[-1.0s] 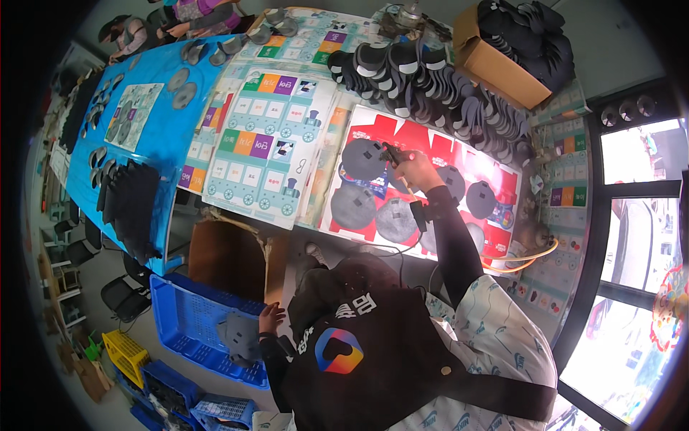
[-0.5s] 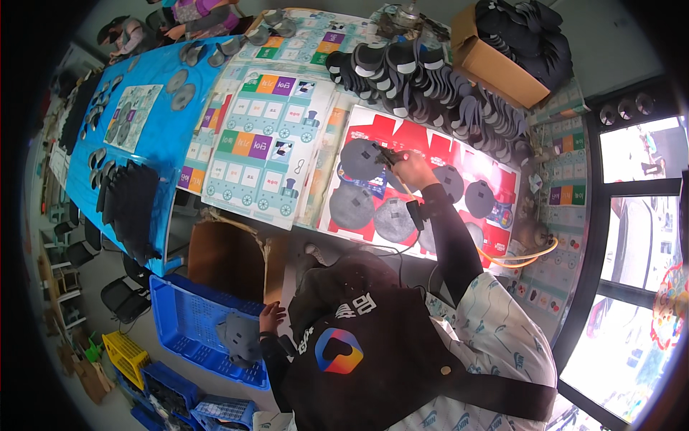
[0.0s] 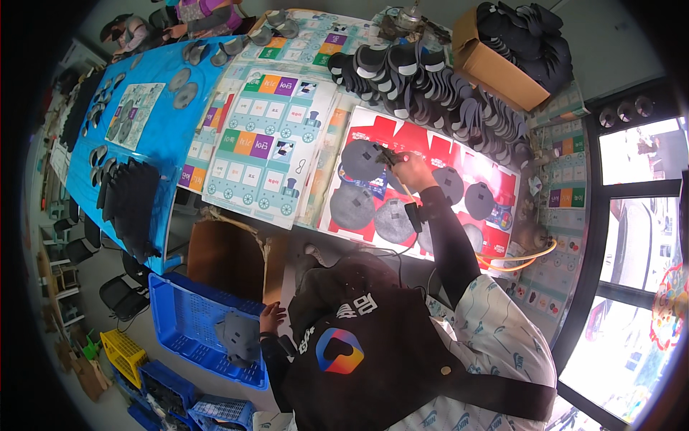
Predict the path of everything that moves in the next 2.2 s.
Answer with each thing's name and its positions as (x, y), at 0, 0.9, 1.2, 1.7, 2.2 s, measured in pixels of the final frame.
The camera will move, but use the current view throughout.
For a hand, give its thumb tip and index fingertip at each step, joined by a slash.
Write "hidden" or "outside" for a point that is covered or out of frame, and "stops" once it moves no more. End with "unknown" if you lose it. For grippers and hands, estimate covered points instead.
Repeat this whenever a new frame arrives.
left hand: (276, 304)/(279, 302) (254, 225)/(239, 217) (273, 200)/(249, 194) (278, 200)/(256, 197) (280, 202)/(260, 198)
right hand: (398, 168)/(398, 167) (400, 172)/(401, 175) (396, 178)/(397, 182) (391, 172)/(393, 166) (387, 169)/(387, 161)

